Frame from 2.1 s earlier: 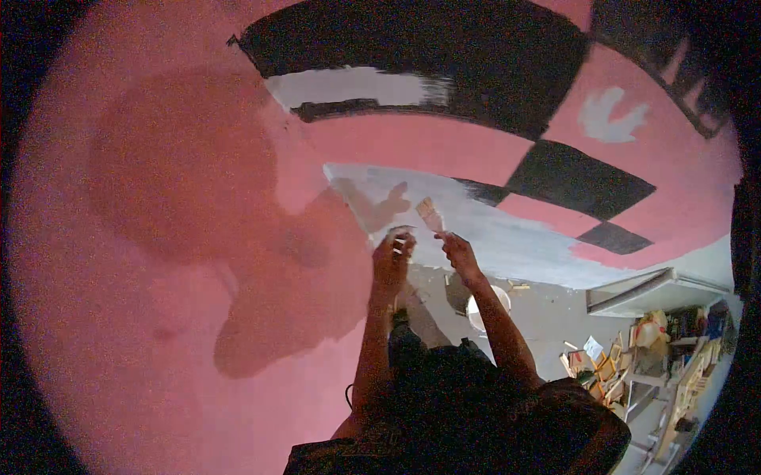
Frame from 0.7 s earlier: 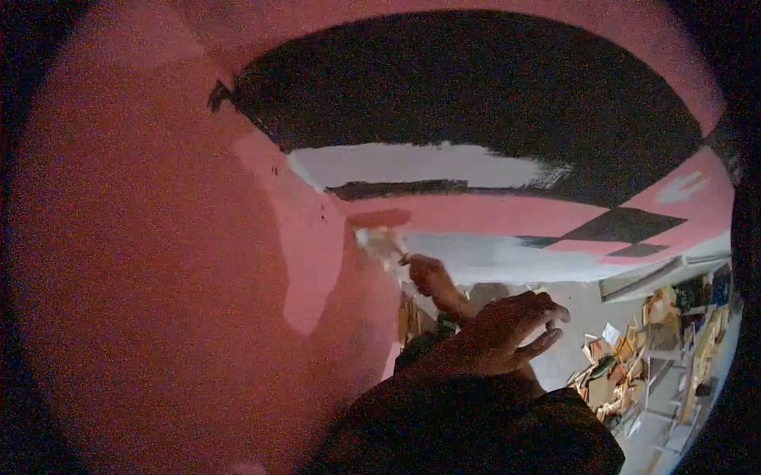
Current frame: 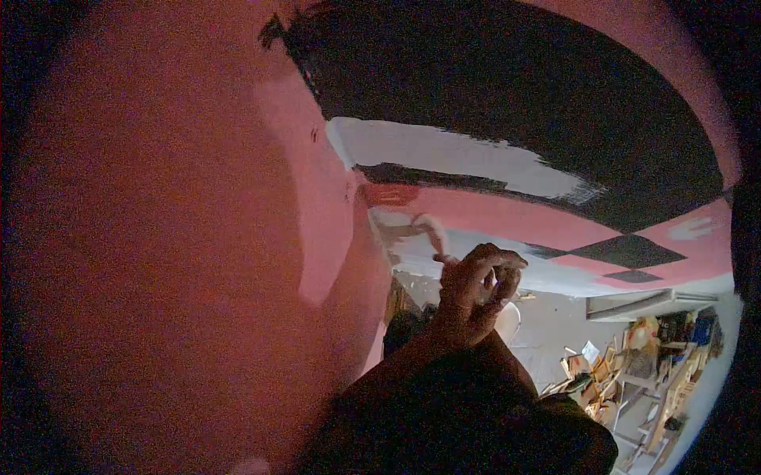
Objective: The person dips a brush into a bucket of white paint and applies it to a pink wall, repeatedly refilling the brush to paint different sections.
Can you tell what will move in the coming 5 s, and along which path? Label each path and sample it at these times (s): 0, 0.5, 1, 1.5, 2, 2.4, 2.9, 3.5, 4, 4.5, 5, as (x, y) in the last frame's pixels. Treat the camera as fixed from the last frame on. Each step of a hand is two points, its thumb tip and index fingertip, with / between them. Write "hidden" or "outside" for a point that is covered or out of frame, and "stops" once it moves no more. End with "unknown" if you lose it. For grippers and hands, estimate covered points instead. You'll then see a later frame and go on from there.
paintbrush: (439, 241) (414, 240) (432, 245) (486, 258) (452, 247) (452, 250) (480, 252) (538, 271) (418, 255) (515, 272) (397, 269)
left hand: (520, 282)/(519, 263) (537, 310)/(538, 295) (554, 328)/(556, 305) (542, 331)/(546, 320) (561, 355)/(570, 340) (554, 345)/(563, 324) (562, 367)/(575, 344) (558, 357)/(567, 336) stops
right hand: (440, 265)/(426, 264) (434, 259)/(423, 255) (434, 271)/(427, 269) (494, 285)/(491, 274) (455, 271)/(445, 267) (465, 269)/(455, 268) (475, 273)/(463, 271) (541, 286)/(531, 286) (425, 271)/(416, 281) (516, 295)/(508, 296) (415, 272)/(408, 280)

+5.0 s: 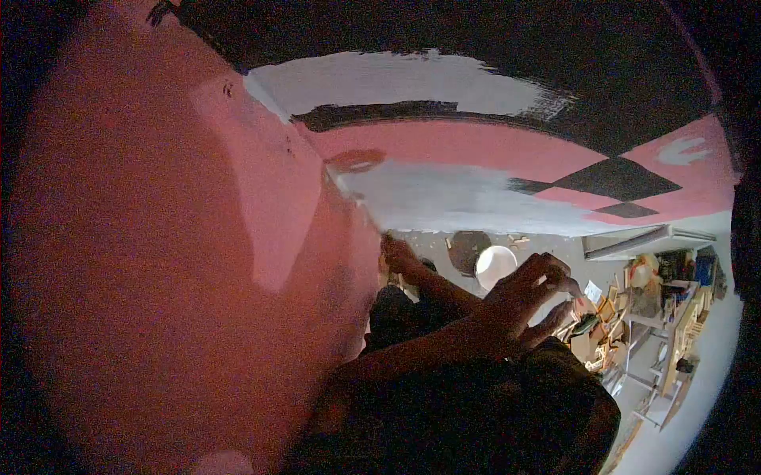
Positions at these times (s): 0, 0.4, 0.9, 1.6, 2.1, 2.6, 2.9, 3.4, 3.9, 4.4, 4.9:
paintbrush: (372, 222) (473, 206) (394, 203) (395, 214) (552, 239) (562, 303) (563, 327) (564, 354) (568, 360) (533, 315) (495, 272)
right hand: (392, 223)/(386, 232) (478, 224)/(470, 228) (387, 220)/(381, 232) (408, 222)/(408, 235) (547, 250)/(539, 261) (514, 406)/(511, 413) (541, 379)/(536, 387) (564, 358)/(561, 364) (568, 364)/(564, 372) (532, 326)/(532, 324) (495, 274)/(498, 275)

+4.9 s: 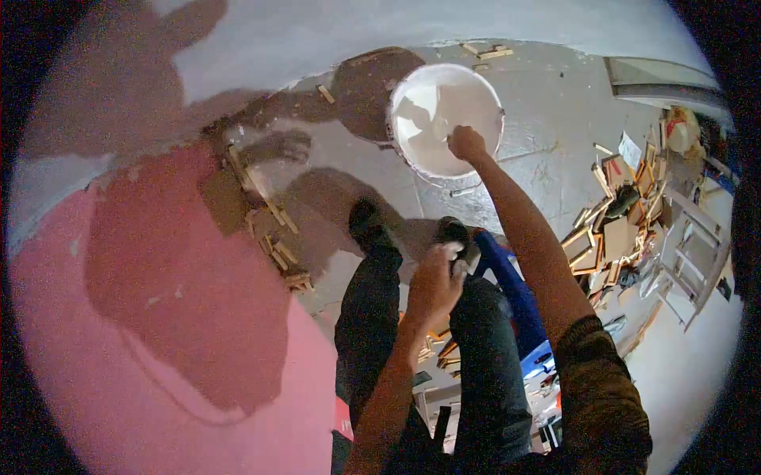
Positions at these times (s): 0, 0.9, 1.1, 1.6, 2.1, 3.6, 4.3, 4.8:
paintbrush: (447, 133) (486, 142) (499, 138) (573, 139) hidden hidden hidden hidden
left hand: (460, 265)/(457, 253) (444, 352)/(435, 336) (440, 410)/(431, 394) outside unknown
right hand: (449, 137)/(458, 137) (494, 151)/(495, 155) (499, 155)/(506, 162) (566, 156)/(564, 181) unknown

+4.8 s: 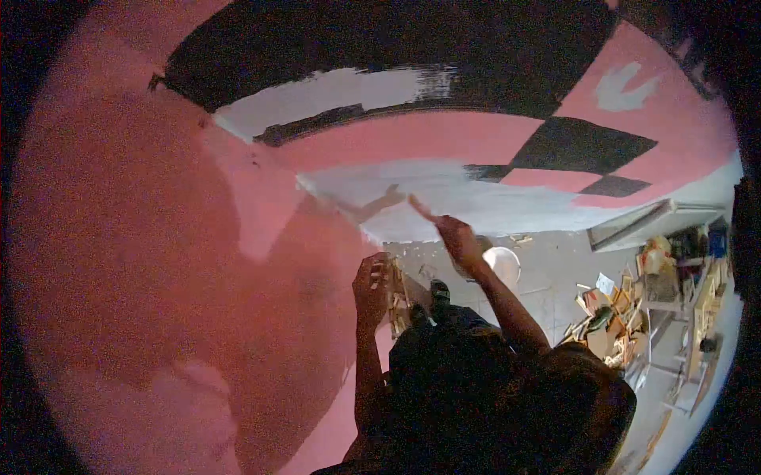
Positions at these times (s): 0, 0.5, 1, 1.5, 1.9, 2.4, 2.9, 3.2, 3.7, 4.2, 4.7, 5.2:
paintbrush: (423, 211) (399, 183) (434, 207) (450, 191) (456, 221) (405, 192) (510, 207) (502, 213) (385, 220) (548, 220) (395, 207) (419, 197)
left hand: (384, 268)/(385, 255) (386, 270)/(386, 259) (381, 279)/(381, 267) (396, 271)/(396, 260) (394, 277)/(394, 266) (391, 286)/(393, 274) (409, 282)/(408, 267) (409, 279)/(408, 263) (388, 294)/(389, 276) (388, 276)/(390, 263) (356, 307)/(356, 294) (354, 310)/(355, 297)
right hand: (444, 229)/(441, 223) (416, 199)/(417, 194) (451, 222)/(449, 216) (465, 206)/(463, 202) (471, 236)/(469, 228) (423, 209)/(422, 204) (512, 225)/(515, 227) (505, 231)/(496, 232) (400, 233)/(397, 233) (537, 231)/(533, 232) (393, 227)/(389, 226) (431, 213)/(426, 212)

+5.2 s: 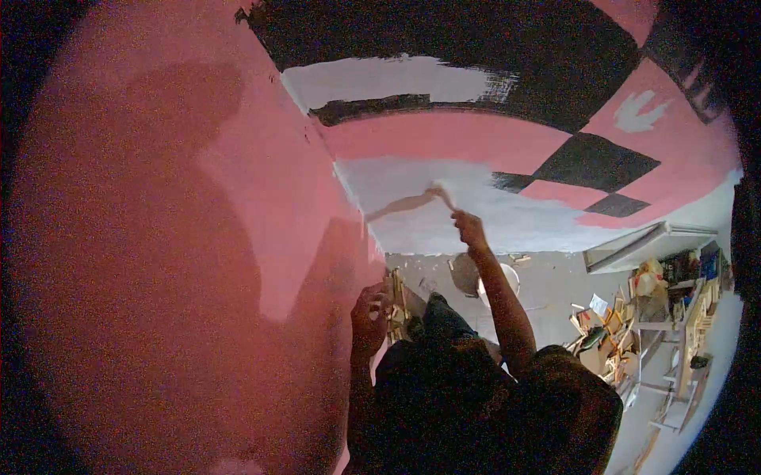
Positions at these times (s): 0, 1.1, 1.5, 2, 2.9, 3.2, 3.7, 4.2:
paintbrush: (447, 201) (499, 203) (459, 201) (454, 200) (454, 191) (515, 205) (521, 296) (556, 362)
left hand: (384, 304)/(387, 291) (421, 252)/(420, 242) (422, 265)/(423, 256) (413, 283)/(415, 271) (397, 330)/(400, 319) (437, 333)/(439, 321) (545, 345)/(537, 334) (553, 328)/(550, 325)
right hand: (458, 216)/(452, 216) (505, 224)/(499, 222) (455, 218)/(449, 217) (465, 222)/(458, 220) (467, 214)/(458, 210) (498, 215)/(495, 215) (518, 319)/(517, 313) (551, 366)/(551, 368)

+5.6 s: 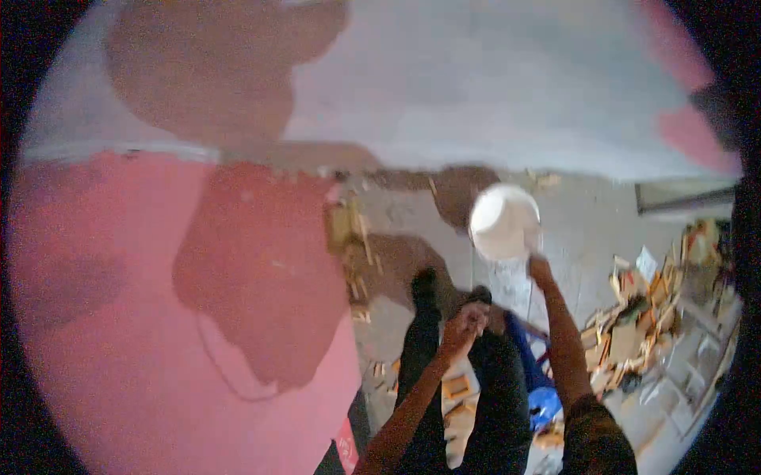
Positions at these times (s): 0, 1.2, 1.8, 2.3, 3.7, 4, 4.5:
paintbrush: (533, 243) (500, 119) hidden (55, 115) hidden (44, 169) (69, 133)
right hand: (527, 263)/(526, 262) (573, 351)/(513, 263) unknown

